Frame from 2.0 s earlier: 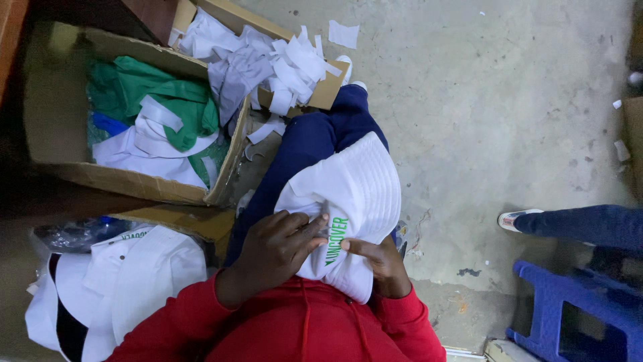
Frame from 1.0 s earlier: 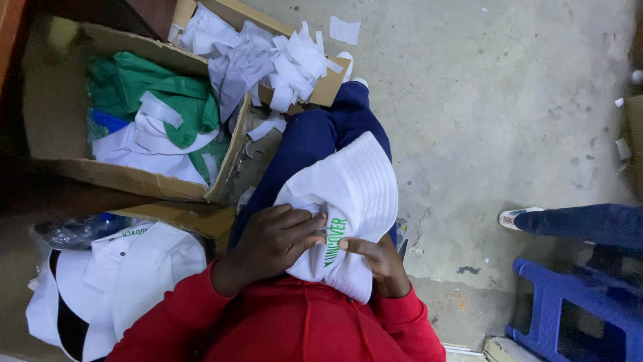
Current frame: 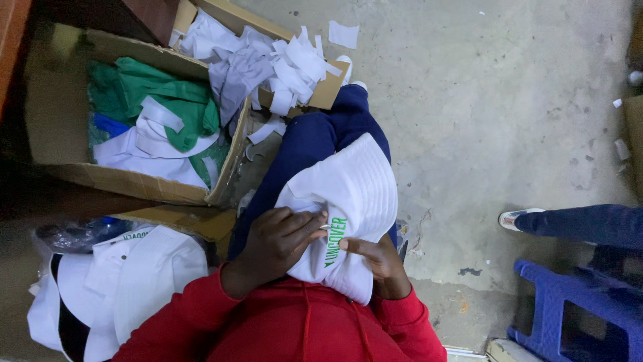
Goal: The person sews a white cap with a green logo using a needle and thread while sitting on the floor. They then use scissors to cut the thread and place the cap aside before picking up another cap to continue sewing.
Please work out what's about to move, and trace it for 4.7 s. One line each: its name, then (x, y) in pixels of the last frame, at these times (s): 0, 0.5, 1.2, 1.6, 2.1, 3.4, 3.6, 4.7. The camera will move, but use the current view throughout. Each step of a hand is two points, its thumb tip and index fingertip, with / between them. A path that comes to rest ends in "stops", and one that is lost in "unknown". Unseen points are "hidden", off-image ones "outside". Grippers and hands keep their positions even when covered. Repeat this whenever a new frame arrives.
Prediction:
white bucket hat with green logo and black lining: (342, 209) (338, 206) (329, 208) stops
pink thread snips: (321, 228) (313, 220) (309, 237) (306, 245) stops
left hand: (326, 238)/(329, 223) (325, 236)/(328, 208) (312, 252)/(318, 215) (305, 253)/(314, 234) (303, 253)/(312, 236) (302, 251)/(313, 235) (305, 252)/(314, 237) (308, 251)/(315, 237)
right hand: (334, 251)/(338, 221) (346, 224)/(341, 203) (343, 236)/(327, 229) (349, 234)/(339, 231) (357, 244)/(350, 232) (355, 236)/(345, 230) (354, 235)/(346, 222) (351, 235)/(339, 224)

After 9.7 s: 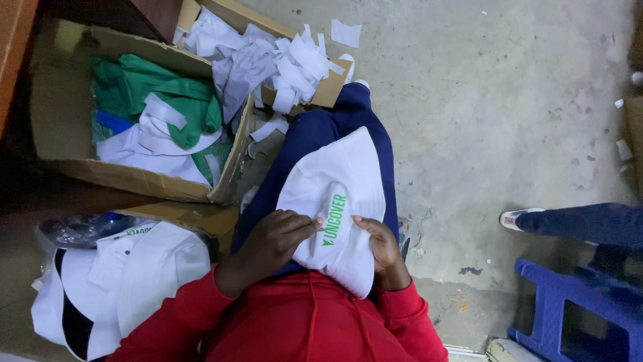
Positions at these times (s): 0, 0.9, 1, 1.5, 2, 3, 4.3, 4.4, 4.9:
white bucket hat with green logo and black lining: (335, 203) (334, 202) (334, 202) (334, 203) (334, 202) (332, 203) (404, 176) (327, 177) (323, 181)
white sheet of embroidery backing: hidden hidden hidden hidden hidden hidden (366, 157) (319, 173) (327, 183)
left hand: (314, 240)/(318, 237) (314, 240)/(320, 229) (314, 241)/(321, 230) (315, 243)/(321, 231) (315, 241)/(322, 227) (326, 260)/(332, 246) (289, 220)/(301, 205) (305, 263)/(335, 241) (314, 177)/(325, 172)
right hand: (358, 224)/(339, 225) (361, 223)/(344, 225) (359, 223)/(341, 224) (360, 223)/(344, 225) (360, 222)/(343, 224) (347, 235)/(336, 224) (367, 225)/(360, 200) (326, 223)/(319, 204) (330, 240)/(312, 222)

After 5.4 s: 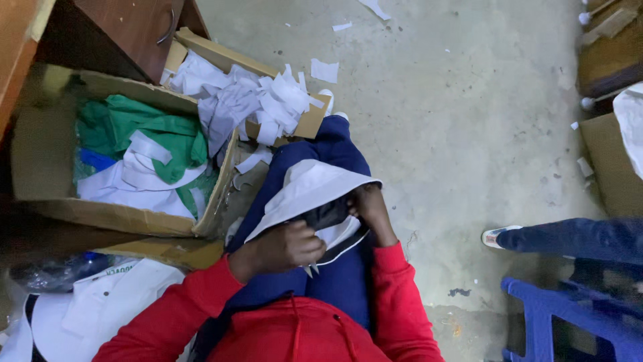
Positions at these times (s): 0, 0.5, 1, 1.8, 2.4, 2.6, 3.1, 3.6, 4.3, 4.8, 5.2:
white bucket hat with green logo and black lining: (318, 208) (302, 194) (291, 191) (298, 202) (307, 203) (308, 202) (309, 205) (307, 205) (319, 209) (333, 201) (334, 180)
pink thread snips: hidden (262, 210) (257, 195) (287, 207) hidden hidden hidden hidden (215, 146) (257, 109) (241, 142)
white sheet of embroidery backing: (334, 235) (303, 192) (293, 191) (309, 213) (321, 221) (321, 220) (315, 224) (317, 223) (241, 157) (277, 113) (279, 105)
left hand: (321, 264)/(326, 252) (279, 203)/(286, 206) (276, 192)/(282, 197) (320, 213)/(311, 215) (329, 216)/(314, 226) (334, 222)/(320, 221) (327, 218)/(331, 220) (331, 219)/(331, 217) (246, 145)/(243, 145) (278, 97)/(270, 109) (267, 142)/(273, 149)
right hand: (332, 193)/(328, 187) (368, 188)/(366, 185) (310, 227)/(316, 209) (322, 211)/(331, 204) (332, 215)/(341, 207) (333, 212)/(337, 209) (327, 221)/(329, 220) (328, 220)/(328, 218) (342, 206)/(341, 205) (360, 198)/(352, 194) (363, 199)/(362, 189)

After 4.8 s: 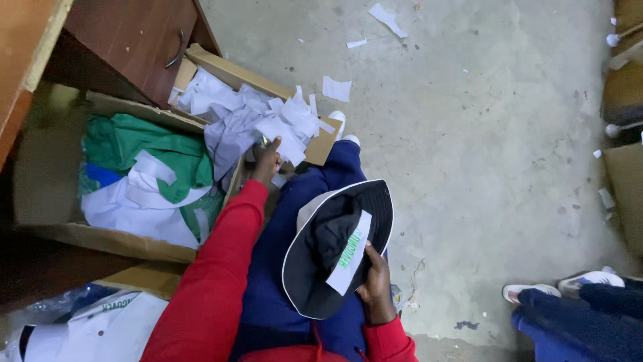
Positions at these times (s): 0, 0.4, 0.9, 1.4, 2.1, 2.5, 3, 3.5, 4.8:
white bucket hat with green logo and black lining: (336, 247) (338, 226) (340, 254) (322, 250) (329, 232) (328, 225) (322, 232) (323, 228) (323, 237)
pink thread snips: (261, 144) (240, 190) hidden hidden hidden (271, 304) (296, 262) (307, 289) (306, 264)
left hand: (283, 132)/(274, 144) (269, 190)/(274, 196) (305, 277)/(299, 284) (312, 289)/(312, 285) (87, 250)/(91, 230) (286, 295)/(295, 275) (298, 274)/(307, 272) (314, 282)/(321, 285) (308, 277)/(312, 283)
right hand: (365, 247)/(356, 241) (368, 251)/(367, 236) (342, 301)/(373, 280) (306, 276)/(315, 282) (318, 244)/(320, 255) (318, 242)/(317, 250) (316, 246)/(312, 256) (313, 246)/(312, 244) (315, 256)/(305, 249)

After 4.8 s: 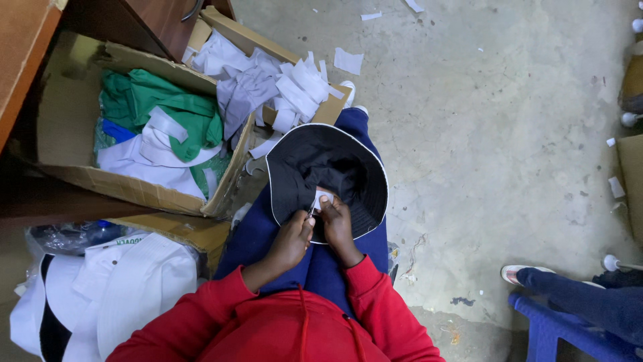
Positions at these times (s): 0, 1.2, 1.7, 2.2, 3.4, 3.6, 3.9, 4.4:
white bucket hat with green logo and black lining: (328, 182) (337, 175) (335, 180) (333, 185) (341, 165) (341, 164) stops
pink thread snips: (310, 214) outside stops
large black-handled scissors: hidden outside outside outside (331, 211) (320, 213) (316, 215) (309, 204)
left hand: (312, 225)/(315, 232) (41, 13)/outside outside outside (327, 264)/(332, 251) (319, 257)/(314, 237) (303, 231)/(298, 219) (296, 228)/(295, 214)

